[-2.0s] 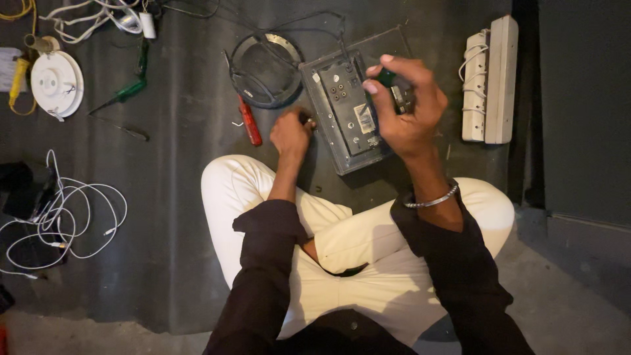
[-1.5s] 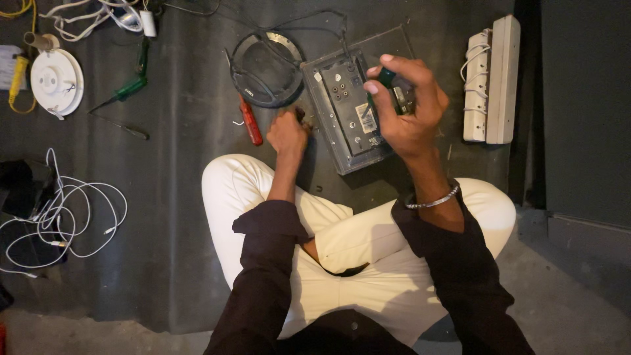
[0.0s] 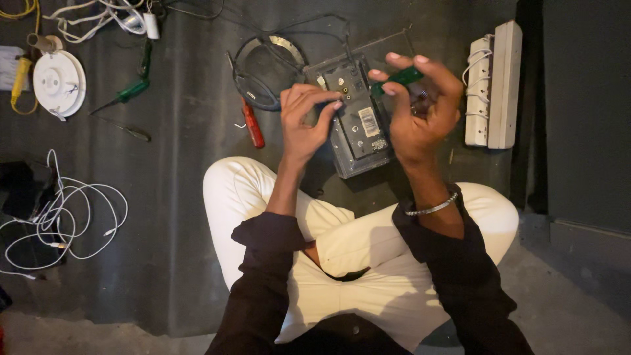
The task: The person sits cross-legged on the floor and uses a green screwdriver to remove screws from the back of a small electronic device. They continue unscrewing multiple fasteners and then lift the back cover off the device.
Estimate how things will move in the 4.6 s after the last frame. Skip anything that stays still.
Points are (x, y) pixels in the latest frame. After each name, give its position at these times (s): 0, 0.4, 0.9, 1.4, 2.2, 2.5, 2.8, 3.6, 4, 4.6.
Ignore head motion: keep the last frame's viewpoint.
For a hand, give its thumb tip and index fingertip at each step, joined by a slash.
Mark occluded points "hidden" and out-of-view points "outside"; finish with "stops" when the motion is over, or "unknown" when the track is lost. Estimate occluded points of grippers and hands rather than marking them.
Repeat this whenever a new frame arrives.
green-handled screwdriver: (385, 86) (378, 89) (374, 93) (355, 94) (359, 112) (354, 117) (353, 118) (355, 129) (355, 133) (363, 137)
left hand: (340, 104)/(338, 95) (342, 108)/(341, 99) (343, 108)/(340, 101) (342, 110)/(341, 104) (351, 148)/(353, 131) (352, 157)/(352, 141) (352, 159)/(346, 135) (351, 158)/(350, 136) (347, 155)/(345, 140) (355, 156)/(356, 151)
right hand: (394, 81)/(421, 61) (379, 90)/(407, 72) (373, 93)/(397, 77) (353, 103)/(363, 73) (354, 126)/(360, 89) (351, 133)/(350, 93) (353, 135)/(350, 95) (360, 144)/(358, 112) (361, 146)/(356, 119) (364, 141)/(365, 126)

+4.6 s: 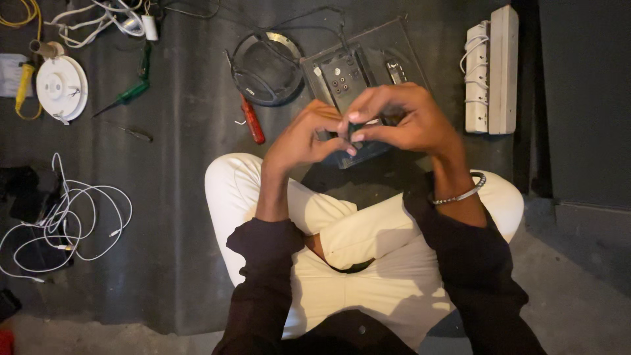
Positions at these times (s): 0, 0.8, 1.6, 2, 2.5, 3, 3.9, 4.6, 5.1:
green-handled screwdriver: (356, 132) (352, 130) (353, 139) (359, 137) (355, 140) (353, 138) (350, 143) stops
left hand: (350, 152)/(352, 147) (347, 148)/(344, 132) (343, 139)/(349, 139) (347, 148)/(345, 137) (335, 143)/(330, 144) (349, 152)/(354, 131) (341, 146)/(349, 141) (345, 146)/(346, 134) (345, 148)/(345, 145)
right hand: (358, 136)/(358, 121) (350, 140)/(361, 122) (361, 144)/(361, 132) (353, 154)/(371, 131) (364, 146)/(350, 141) (355, 155)/(363, 130) (357, 150)/(352, 139) (355, 156)/(355, 136) (354, 158)/(361, 137)

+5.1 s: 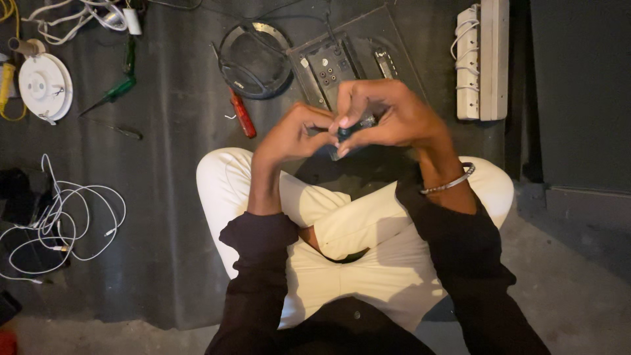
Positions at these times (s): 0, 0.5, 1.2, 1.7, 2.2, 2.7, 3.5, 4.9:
green-handled screwdriver: (344, 134) (347, 130) (348, 133) (348, 140) (346, 136) (350, 131) (342, 146) (355, 118)
left hand: (338, 138)/(338, 136) (334, 134)/(340, 135) (333, 135)/(337, 133) (340, 145)/(343, 138) (340, 136)/(343, 136) (333, 139)/(344, 136) (339, 145)/(341, 138) (291, 90)/(290, 86)
right hand: (346, 149)/(353, 126) (353, 136)/(338, 131) (354, 142)/(335, 132) (350, 150)/(341, 133) (353, 147)/(334, 137) (353, 145)/(353, 123) (350, 153)/(339, 143) (353, 133)/(363, 104)

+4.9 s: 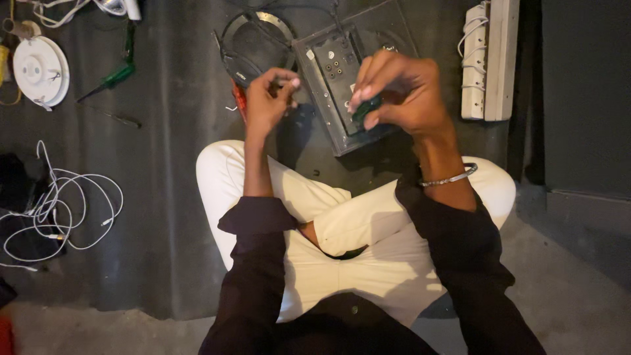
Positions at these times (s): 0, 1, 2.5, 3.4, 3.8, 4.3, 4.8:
green-handled screwdriver: (364, 110) (389, 59) (382, 56) (382, 56) (380, 58) (374, 70) (393, 77)
left hand: (297, 82)/(296, 78) (312, 113)/(306, 110) (327, 90)/(314, 74) (327, 91)/(312, 74) (325, 91)/(312, 74) (345, 99)/(335, 73) (382, 120)/(384, 107)
right hand: (362, 126)/(373, 97) (383, 64)/(394, 38) (394, 47)/(413, 21) (397, 48)/(417, 19) (390, 53)/(413, 25) (368, 77)/(385, 41) (381, 93)/(392, 62)

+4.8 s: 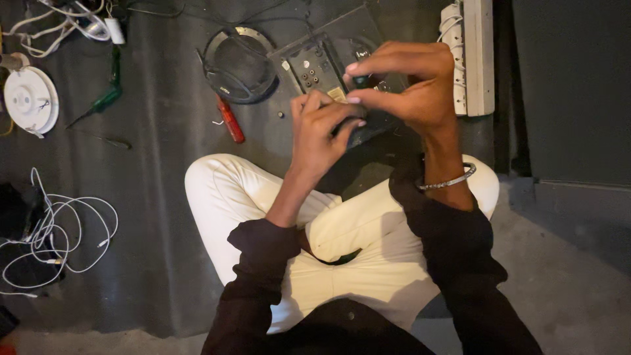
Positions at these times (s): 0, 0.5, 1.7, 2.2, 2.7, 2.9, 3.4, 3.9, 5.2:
green-handled screwdriver: (361, 83) (358, 87) (365, 85) (314, 59) (284, 50) (294, 28) (281, 31) (278, 24) (263, 27)
left hand: (359, 124)/(360, 111) (362, 128)/(360, 122) (353, 120)/(353, 105) (309, 91)/(308, 74) (295, 81)/(286, 61) (287, 67)/(282, 43) (282, 58)/(271, 31) (275, 58)/(272, 39) (278, 62)/(280, 50)
right hand: (351, 99)/(357, 69) (348, 104)/(347, 74) (363, 77)/(365, 59) (313, 74)/(321, 25) (294, 66)/(274, 17) (299, 44)/outside (289, 44)/outside (283, 44)/outside (266, 39)/(256, 15)

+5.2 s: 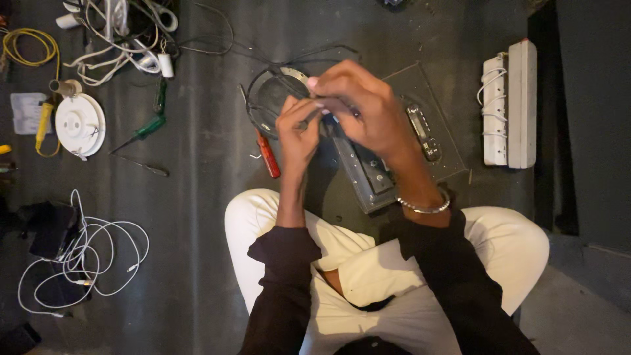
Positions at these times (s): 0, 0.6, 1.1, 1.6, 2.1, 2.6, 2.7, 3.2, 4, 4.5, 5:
green-handled screwdriver: (320, 95) (308, 93) (324, 97) (321, 87) (338, 86) (325, 93) (324, 93) (316, 90) (322, 96) (321, 90) (331, 91)
left hand: (320, 112)/(323, 103) (319, 111)/(316, 105) (322, 113)/(325, 97) (322, 111)/(323, 99) (334, 111)/(330, 99) (319, 110)/(323, 103) stops
right hand: (320, 104)/(317, 86) (323, 102)/(303, 83) (324, 105)/(318, 81) (342, 97)/(316, 80) (327, 96)/(335, 60) (333, 99)/(320, 78) (330, 99)/(318, 77) (339, 104)/(321, 86) (324, 97)/(318, 81) (346, 104)/(325, 84) (330, 93)/(330, 76)

